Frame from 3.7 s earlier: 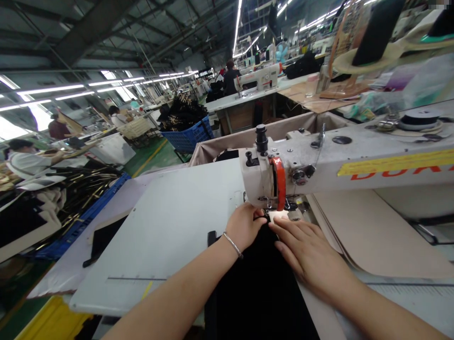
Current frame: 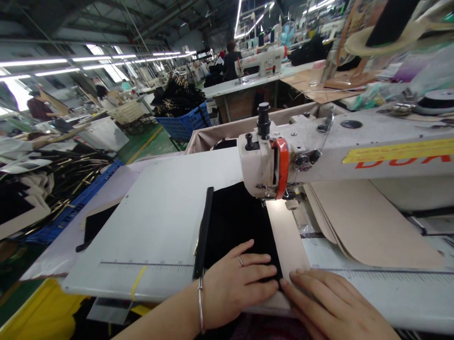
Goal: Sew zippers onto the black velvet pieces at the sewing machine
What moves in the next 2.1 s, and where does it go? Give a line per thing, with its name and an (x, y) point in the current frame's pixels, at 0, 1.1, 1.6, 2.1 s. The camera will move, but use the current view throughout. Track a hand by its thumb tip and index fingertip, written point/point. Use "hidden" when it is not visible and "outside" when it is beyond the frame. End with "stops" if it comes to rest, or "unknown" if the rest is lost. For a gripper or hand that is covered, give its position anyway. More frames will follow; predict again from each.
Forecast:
black velvet panel with beige trim: (245, 236) (240, 189) (234, 177) (234, 175)
left hand: (263, 294)/(278, 290) (256, 224)/(265, 223) (252, 206)/(262, 207) (253, 205)/(262, 206)
right hand: (309, 312)/(286, 287) (282, 242)/(272, 226) (277, 227)/(270, 211) (276, 227)/(269, 209)

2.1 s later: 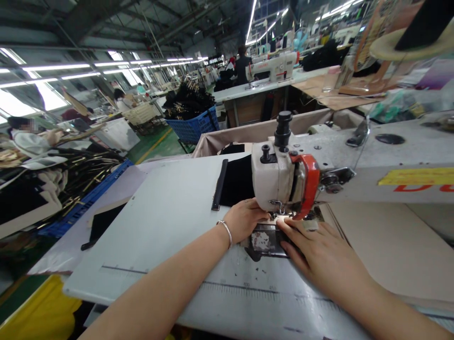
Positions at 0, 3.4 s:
yellow plastic bin: (44, 312) outside
left hand: (261, 216)/(271, 219) outside
right hand: (288, 245)/(280, 224) (117, 317)/(125, 262)

